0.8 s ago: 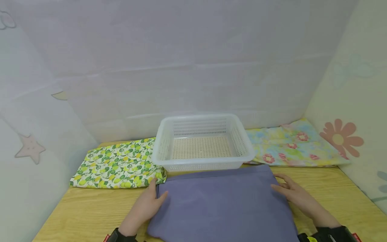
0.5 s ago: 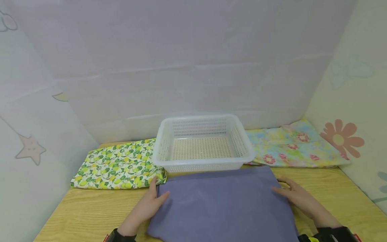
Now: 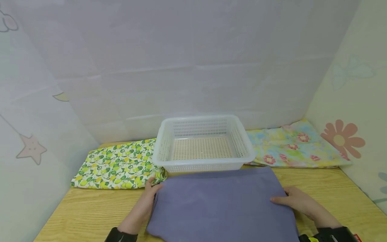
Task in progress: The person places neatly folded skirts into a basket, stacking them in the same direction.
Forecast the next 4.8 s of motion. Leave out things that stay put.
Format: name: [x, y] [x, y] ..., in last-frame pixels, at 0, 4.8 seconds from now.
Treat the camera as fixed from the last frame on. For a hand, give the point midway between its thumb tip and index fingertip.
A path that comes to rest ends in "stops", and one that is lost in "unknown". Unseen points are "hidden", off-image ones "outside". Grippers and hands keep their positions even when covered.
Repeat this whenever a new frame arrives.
folded purple skirt: [221, 208] [218, 188]
left hand: [161, 181] [159, 165]

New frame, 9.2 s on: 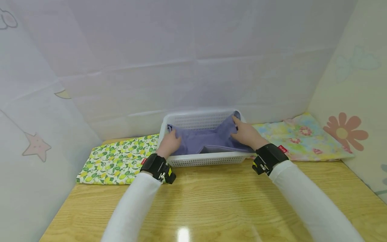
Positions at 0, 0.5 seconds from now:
left hand: [181, 133] [184, 142]

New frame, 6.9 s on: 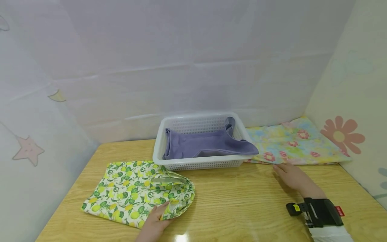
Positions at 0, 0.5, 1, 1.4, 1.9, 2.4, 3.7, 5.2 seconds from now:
folded lemon-print skirt: [140, 192] [158, 193] [174, 193] [186, 194] [203, 194] [216, 193] [218, 201] [215, 200]
left hand: [179, 211] [203, 215] [222, 218] [240, 216] [262, 216] [277, 225] [233, 190] [167, 180]
right hand: [278, 168] [279, 167] [278, 170] [278, 171] [278, 171] [278, 170] [277, 173] [265, 167]

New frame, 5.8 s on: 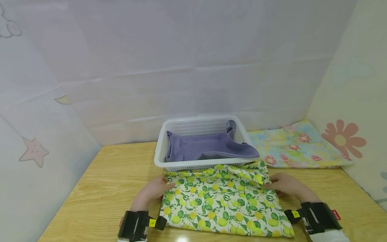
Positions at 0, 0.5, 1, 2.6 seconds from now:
folded lemon-print skirt: [223, 200] [222, 199] [223, 199] [217, 186]
left hand: [174, 186] [183, 181] [182, 179] [176, 156]
right hand: [273, 189] [266, 188] [263, 181] [271, 164]

